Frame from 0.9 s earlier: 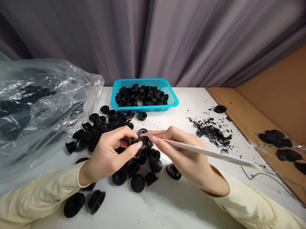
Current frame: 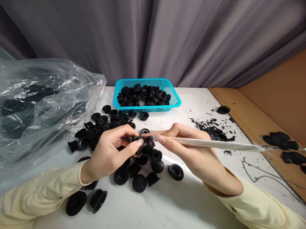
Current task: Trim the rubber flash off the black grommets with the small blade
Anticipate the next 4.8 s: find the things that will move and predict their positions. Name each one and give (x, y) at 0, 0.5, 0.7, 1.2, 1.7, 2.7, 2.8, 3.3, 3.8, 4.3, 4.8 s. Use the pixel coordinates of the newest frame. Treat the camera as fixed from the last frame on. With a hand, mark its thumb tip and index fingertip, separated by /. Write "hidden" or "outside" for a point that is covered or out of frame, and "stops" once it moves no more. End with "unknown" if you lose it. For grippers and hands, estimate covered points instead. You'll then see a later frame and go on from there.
black rubber grommet: (140, 143) (141, 143) (141, 143) (141, 143) (142, 147) (142, 149) (142, 149) (142, 147) stops
small blade with long white handle: (206, 143) (204, 149) (206, 154) (204, 165) (212, 149) (212, 143) (212, 143) (212, 160) (219, 149) (209, 149) (208, 149)
left hand: (140, 141)/(139, 144) (141, 141)/(139, 144) (141, 143)/(140, 146) (141, 140)/(140, 144) (143, 147)/(144, 149) (143, 148)/(144, 150) (143, 148)/(145, 151) (143, 146)/(143, 150) (144, 146)/(143, 149) (143, 147)/(140, 150) (142, 148)/(139, 151)
right hand: (156, 136)/(168, 148) (155, 138)/(166, 152) (155, 140)/(163, 154) (155, 141)/(155, 150) (159, 133)/(166, 145) (156, 143)/(171, 156) (157, 143)/(174, 156) (154, 144)/(157, 153) (158, 142)/(168, 155) (153, 145)/(160, 157) (153, 147)/(170, 160)

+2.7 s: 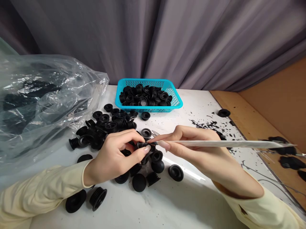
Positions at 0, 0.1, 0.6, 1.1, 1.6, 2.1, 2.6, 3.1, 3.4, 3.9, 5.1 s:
small blade with long white handle: (217, 144) (216, 144) (216, 161) (224, 150) (213, 150) (213, 150) (210, 145) (214, 168) (209, 176) (222, 154) (216, 165)
left hand: (145, 147)/(146, 149) (145, 147)/(147, 149) (146, 145)/(146, 149) (146, 145)/(145, 148) (146, 146)/(143, 149) (145, 146)/(142, 150) (147, 147)/(141, 151) (147, 146)/(140, 149) (149, 151)/(144, 155) (148, 146)/(139, 146) (149, 148)/(138, 152)
right hand: (160, 142)/(174, 156) (160, 142)/(178, 155) (157, 143)/(160, 153) (162, 141)/(172, 155) (157, 144)/(164, 156) (157, 145)/(173, 159) (158, 144)/(169, 155) (157, 146)/(161, 158) (156, 146)/(151, 151) (161, 145)/(170, 159) (155, 148)/(156, 156)

